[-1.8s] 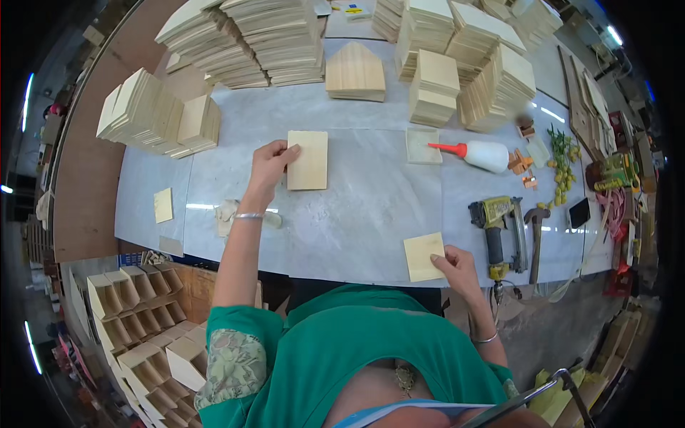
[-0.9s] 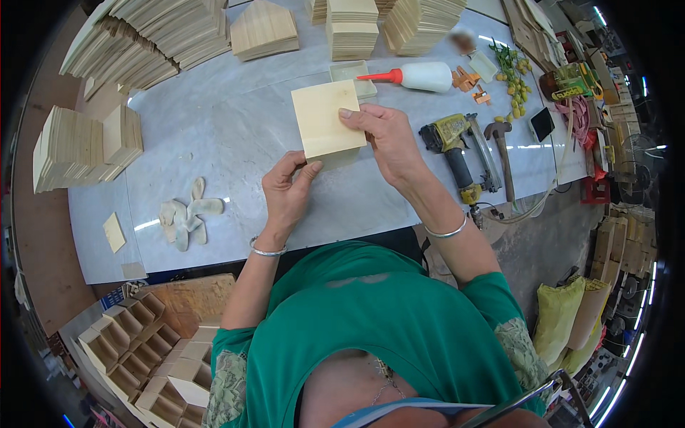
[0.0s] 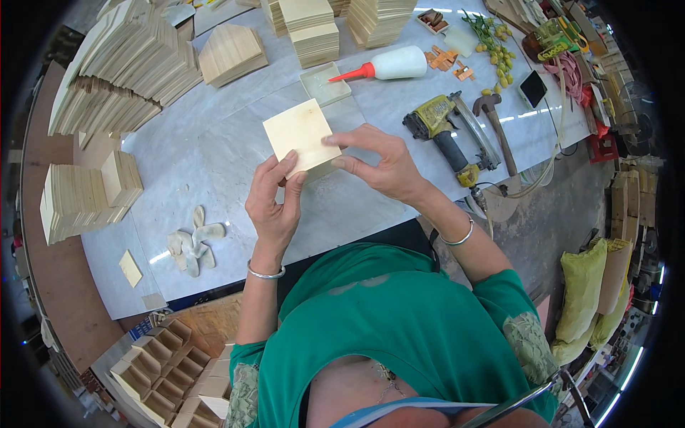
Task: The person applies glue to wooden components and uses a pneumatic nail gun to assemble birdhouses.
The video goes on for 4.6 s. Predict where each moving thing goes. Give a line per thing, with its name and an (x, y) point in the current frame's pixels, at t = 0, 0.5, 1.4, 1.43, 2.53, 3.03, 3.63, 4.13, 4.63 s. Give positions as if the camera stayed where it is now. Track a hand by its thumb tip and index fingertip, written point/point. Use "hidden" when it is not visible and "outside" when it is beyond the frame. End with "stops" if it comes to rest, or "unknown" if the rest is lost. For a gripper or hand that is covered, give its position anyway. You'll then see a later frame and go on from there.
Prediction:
yellow pneumatic nail gun: (444, 129) (444, 129) (444, 129) (444, 129) (448, 126) (453, 137) (396, 155) (385, 156) (356, 169)
left hand: (303, 172)/(294, 157) (300, 176)/(291, 159) (297, 175)/(288, 158) (297, 175)/(288, 158) (304, 170)/(297, 154) (306, 170)/(300, 153) (313, 171)/(304, 153) (313, 170)/(305, 152) (319, 171)/(306, 151)
right hand: (339, 158)/(331, 135) (336, 159)/(324, 145) (346, 160)/(346, 153) (346, 161)/(346, 153) (445, 159)/(462, 125) (455, 174)/(459, 155) (403, 196)/(414, 184) (404, 208)/(410, 189) (382, 215)/(386, 188)

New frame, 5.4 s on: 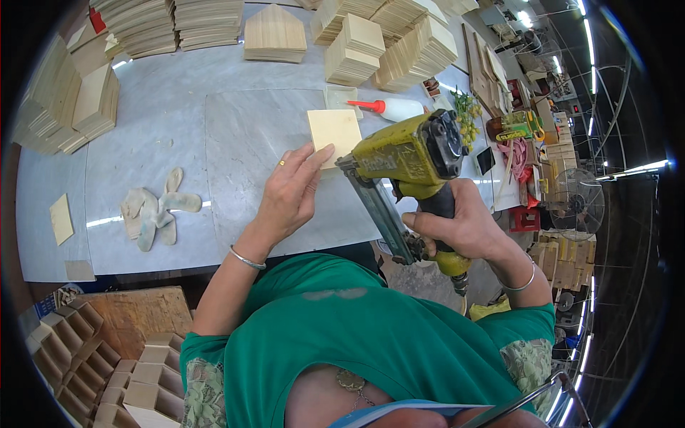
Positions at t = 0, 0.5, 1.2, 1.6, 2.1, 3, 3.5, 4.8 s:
white glue bottle with red nozzle: (398, 109) (398, 109) (398, 109) (398, 109) (398, 109) (446, 116) (410, 122) (434, 127)
rectangular wooden panel: hidden hidden (336, 171) (319, 182) (332, 192) (302, 163) (317, 160) (312, 161)
square wooden panel: (335, 136) (334, 135) (338, 136) (302, 145) (308, 145) (299, 140) stops
left hand: (312, 171)/(330, 147) (304, 187)/(329, 148) (317, 178)/(331, 148) (292, 161)/(290, 150) (313, 193)/(336, 168) (285, 169)/(283, 162) (297, 167)/(294, 159) (296, 169)/(294, 162)

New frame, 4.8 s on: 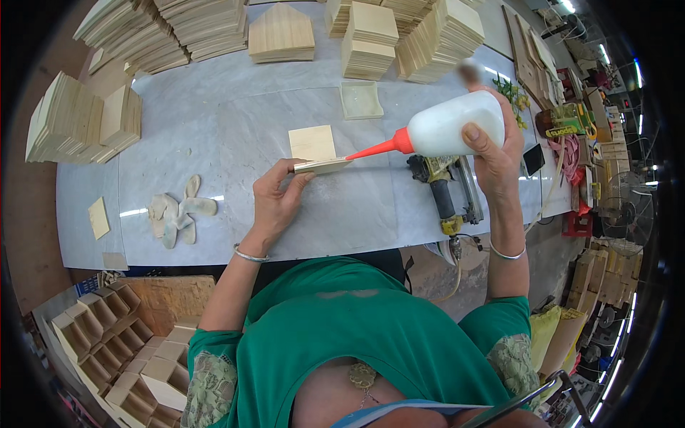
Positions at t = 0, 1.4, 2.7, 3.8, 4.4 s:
white glue bottle with red nozzle: (447, 128) (382, 216) (412, 113) (426, 121) (426, 121)
left hand: (309, 174)/(307, 166) (392, 234)/(384, 208) (392, 157)/(393, 155) (308, 176)/(303, 170) (286, 193)/(285, 173)
right hand: (463, 126)/(473, 88) (416, 121)/(399, 102) (416, 140)/(429, 86) (361, 205)/(350, 174) (362, 40)/(399, 18)

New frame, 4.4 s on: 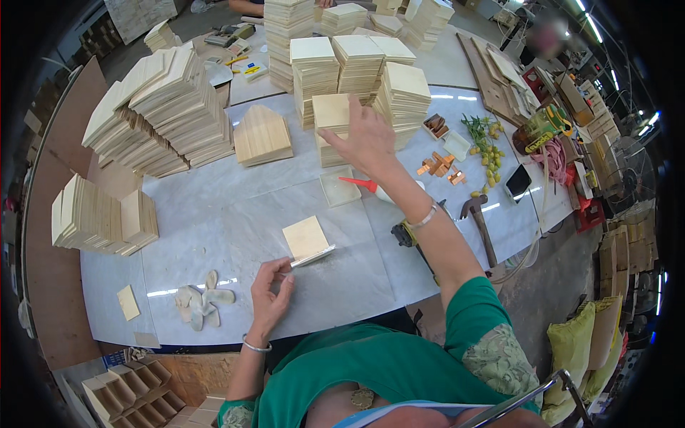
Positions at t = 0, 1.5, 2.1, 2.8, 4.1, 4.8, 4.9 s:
yellow pneumatic nail gun: (409, 233) (409, 233) (409, 233) (409, 233) (389, 241) (383, 240) (375, 244)
square wooden panel: (332, 110) (305, 229) stops
left hand: (290, 278)/(287, 261) (312, 263)/(296, 240) (302, 254)/(292, 236) (300, 255)/(292, 237) (312, 251)/(302, 233) stops
right hand: (326, 132)/(354, 100) (327, 221)/(324, 212) (342, 243)/(343, 234) (340, 247)/(343, 243) (385, 270)/(399, 269) (379, 275)/(391, 270) (371, 280)/(378, 267)

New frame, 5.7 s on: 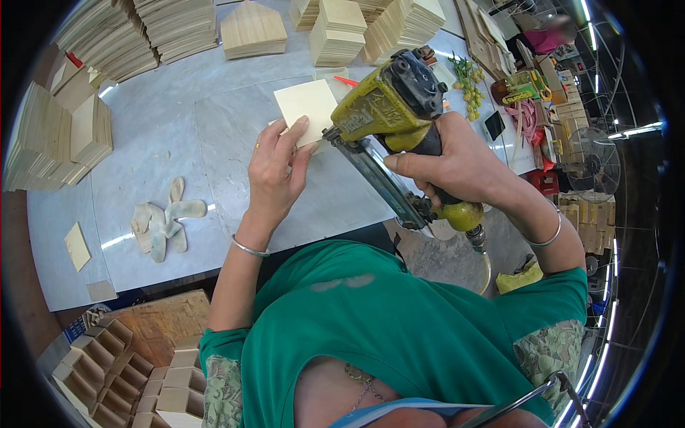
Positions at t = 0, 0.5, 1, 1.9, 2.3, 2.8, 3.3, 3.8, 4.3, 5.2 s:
yellow pneumatic nail gun: (392, 131) (376, 134) (361, 135) (430, 149) (423, 147) (412, 148) stops
white glue bottle with red nozzle: (352, 83) (352, 83) (352, 83) (352, 83) (352, 83) (391, 106) (441, 86) (332, 94) (315, 88) (305, 47)
rectangular wooden panel: (319, 147) (307, 154) (298, 156) (341, 142) (311, 152) (307, 156) (303, 161) stops
square wooden panel: hidden (274, 126) (270, 127) (277, 132) (280, 134) (264, 136) (262, 139) stops
square wooden panel: (306, 110) (305, 109) (303, 106) (319, 113) (309, 114) (334, 133) (331, 129) (333, 144) (332, 145) (326, 129)
left hand: (308, 144)/(305, 121) (294, 152)/(303, 117) (280, 163)/(301, 118) (312, 148)/(309, 110) (299, 171)/(281, 142) (312, 166)/(314, 153) (278, 176)/(235, 118) (287, 179)/(255, 116) stops
right hand: (389, 162)/(397, 154) (388, 174)/(383, 155) (376, 172)/(384, 157) (427, 164)/(441, 144) (412, 158)/(427, 136) (406, 115)/(404, 96) (447, 90)/(436, 75) (368, 94)/(367, 66) (357, 98)/(360, 62) (344, 60)/(354, 28)

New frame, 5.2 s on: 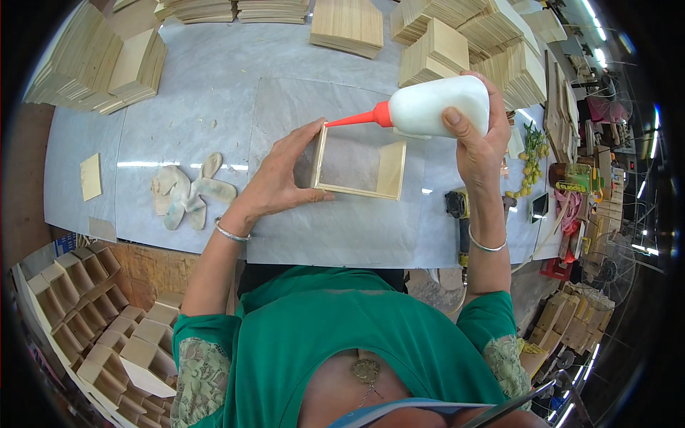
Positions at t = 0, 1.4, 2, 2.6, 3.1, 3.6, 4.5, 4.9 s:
white glue bottle with red nozzle: (431, 108) (531, 286) outside (516, 343) (525, 282) (509, 261) (424, 207) (438, 216)
left hand: (331, 202)/(324, 122) (581, 202)/(614, 200) (482, 282)/(486, 277) (436, 296)/(455, 295) outside (313, 57)/(327, 30) (287, 170)/(287, 159) (284, 172)/(287, 161)
right hand: (444, 111)/(465, 75) (520, 276)/(515, 252) outside (506, 340)/(508, 324) (527, 266)/(517, 241) (523, 252)/(514, 227) (445, 184)/(468, 139) (457, 192)/(478, 147)

